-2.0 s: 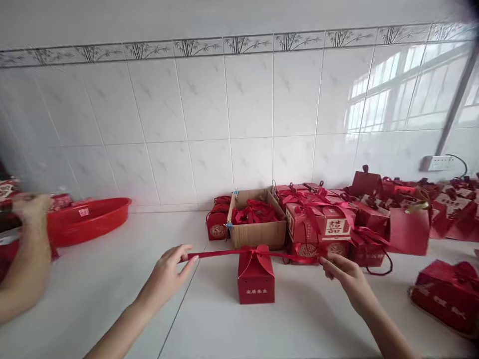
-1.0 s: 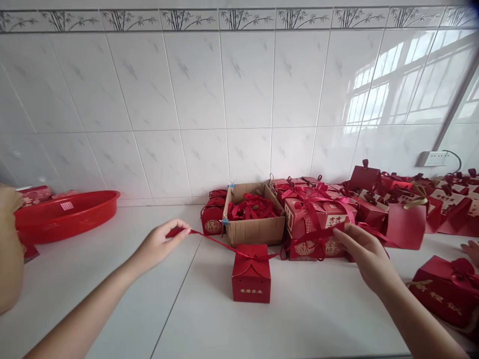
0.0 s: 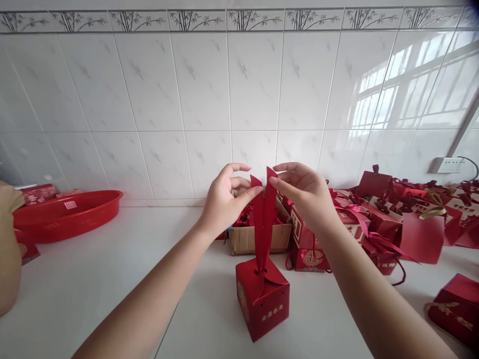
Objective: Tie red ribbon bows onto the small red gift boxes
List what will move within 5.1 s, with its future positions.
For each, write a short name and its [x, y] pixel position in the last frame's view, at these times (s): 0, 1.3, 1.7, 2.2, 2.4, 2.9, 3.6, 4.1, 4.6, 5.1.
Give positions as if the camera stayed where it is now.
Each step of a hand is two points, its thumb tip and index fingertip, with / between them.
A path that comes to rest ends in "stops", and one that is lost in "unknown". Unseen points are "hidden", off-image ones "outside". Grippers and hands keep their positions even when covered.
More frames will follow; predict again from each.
small red gift box: [263, 297] [258, 283] [250, 277] [251, 277] [251, 278] [251, 276] [251, 274] [252, 272] [249, 269] [249, 266]
red satin ribbon: [263, 224] [256, 259] [253, 260] [250, 259] [250, 260] [250, 260] [251, 259] [251, 258] [250, 255] [255, 249]
left hand: [262, 186]/[251, 172] [246, 262]/[246, 263] [243, 256]/[246, 258] [238, 258]/[238, 256] [237, 258]/[237, 257] [239, 259]/[241, 257] [239, 260]/[239, 258] [238, 257]/[238, 254] [226, 250]/[224, 245] [250, 239]/[231, 244]
right hand: [270, 179]/[270, 172] [264, 286]/[257, 263] [252, 287]/[249, 261] [254, 289]/[259, 261] [252, 287]/[258, 260] [257, 267]/[261, 259] [264, 267]/[273, 266] [275, 265]/[274, 259] [275, 249]/[295, 256] [279, 218]/[282, 231]

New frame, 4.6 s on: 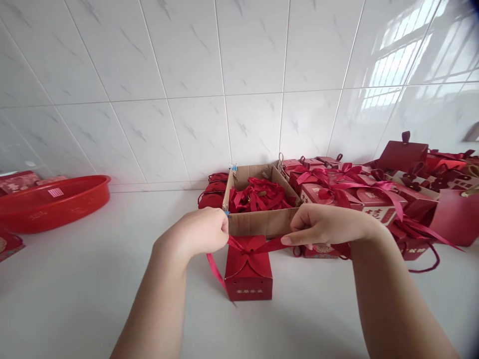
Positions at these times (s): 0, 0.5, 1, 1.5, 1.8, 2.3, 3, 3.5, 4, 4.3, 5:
small red gift box: [249, 270] [247, 273] [253, 279] [251, 284] [249, 284] [250, 286] [257, 285] [258, 265] [260, 268] stops
red satin ribbon: [249, 251] [256, 248] [253, 250] [251, 244] [250, 235] [254, 229] [257, 239] [258, 242] [265, 252] [261, 250] [259, 253]
left hand: [218, 245]/[215, 239] [249, 233]/[223, 240] [245, 206]/[227, 210] [250, 198]/[241, 185] [248, 178]/[231, 162] [256, 183]/[258, 164] [242, 176]/[247, 156] [228, 204]/[241, 204] [253, 249]/[248, 247] [246, 251]/[245, 249] [245, 253]/[243, 252]
right hand: [284, 245]/[310, 252] [290, 205]/[293, 222] [300, 180]/[305, 202] [324, 164]/[286, 187] [306, 179]/[277, 184] [297, 186]/[272, 178] [315, 168]/[289, 171] [308, 171]/[320, 193] [274, 245]/[282, 247] [268, 258]/[275, 254] [274, 262]/[280, 256]

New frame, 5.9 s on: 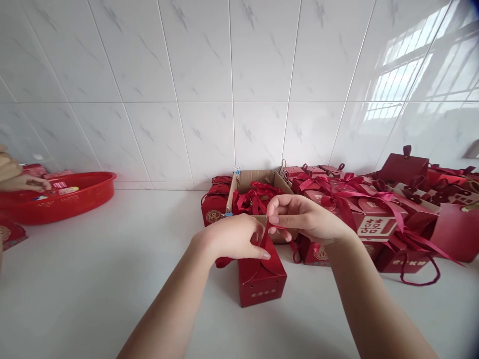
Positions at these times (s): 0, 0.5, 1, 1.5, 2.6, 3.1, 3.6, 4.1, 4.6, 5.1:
left hand: [270, 258]/[260, 250] [273, 251]/[257, 247] [270, 238]/[255, 242] [267, 243]/[255, 246] [260, 233]/[259, 237] [267, 253]/[263, 242] [264, 234]/[263, 238] [260, 234]/[255, 241] [253, 248]/[235, 259] [252, 252]/[238, 263]
right hand: [271, 220]/[273, 221] [289, 219]/[283, 219] [291, 216]/[282, 215] [297, 224]/[294, 222] [273, 242]/[269, 240] [265, 242]/[266, 249] [265, 244]/[260, 246] [268, 243]/[265, 246] [271, 243]/[275, 252] [272, 246]/[270, 254]

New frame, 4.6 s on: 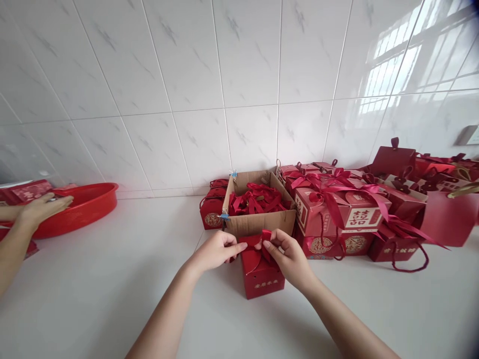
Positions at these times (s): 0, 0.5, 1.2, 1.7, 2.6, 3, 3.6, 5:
small red gift box: [262, 270] [263, 273] [263, 274] [258, 276] [258, 279] [259, 278] [261, 278] [269, 286]
red satin ribbon: [258, 242] [256, 244] [266, 229] [258, 233] [253, 246] [250, 246] [253, 247] [253, 252]
left hand: [248, 246]/[232, 257] [246, 249]/[234, 261] [269, 225]/[275, 220] [236, 220]/[246, 236] [243, 245]/[244, 251] [196, 216]/[193, 249] [239, 261]/[229, 247] [246, 243]/[239, 244]
right hand: [264, 240]/[268, 248] [265, 243]/[264, 250] [259, 247]/[267, 264] [258, 248]/[257, 263] [256, 251]/[256, 263] [259, 245]/[257, 259] [260, 244]/[257, 257] [259, 247]/[254, 256]

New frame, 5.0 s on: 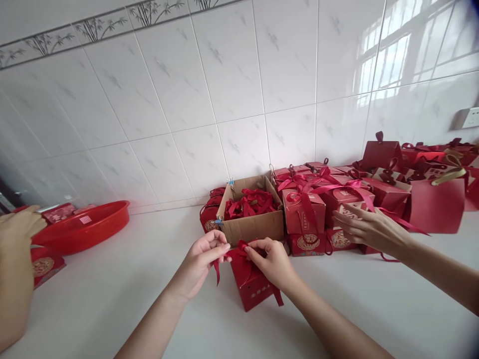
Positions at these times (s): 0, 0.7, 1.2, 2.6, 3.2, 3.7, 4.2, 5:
red satin ribbon: [239, 251] [255, 242] [251, 242] [246, 245] [247, 243] [246, 244] [247, 246] [249, 250]
left hand: [230, 243]/[226, 245] [262, 228]/[265, 214] [244, 233]/[251, 237] [246, 250]/[244, 248] [244, 250]/[247, 246] [244, 251]/[243, 240] [245, 252]/[243, 239] [246, 254]/[246, 253]
right hand: [247, 247]/[243, 255] [247, 246]/[249, 263] [247, 244]/[249, 261] [250, 253]/[243, 248] [254, 247]/[250, 244] [253, 249]/[250, 250] [249, 249]/[250, 258] [249, 244]/[247, 257]

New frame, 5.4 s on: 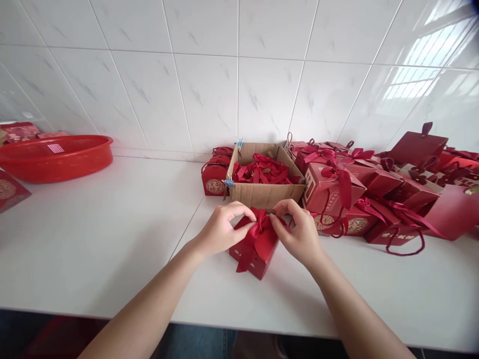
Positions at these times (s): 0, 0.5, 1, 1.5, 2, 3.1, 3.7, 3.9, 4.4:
small red gift box: [254, 247] [253, 249] [252, 251] [252, 251] [252, 252] [249, 260] stops
red satin ribbon: [259, 226] [257, 229] [255, 231] [251, 234] [250, 236] [247, 246] stops
left hand: [253, 224]/[256, 226] [253, 225]/[258, 226] [249, 222]/[256, 223] [243, 220]/[256, 219] [249, 226]/[252, 230] [249, 229]/[245, 236] [255, 230]/[248, 238] [255, 229]/[244, 233] [258, 230]/[241, 233]
right hand: [273, 217]/[275, 215] [272, 223]/[257, 212] [273, 227]/[253, 231] [273, 231]/[250, 237] [272, 232]/[249, 240] [268, 239]/[249, 252] [267, 241]/[251, 257] [268, 241]/[249, 256] [273, 239]/[256, 252]

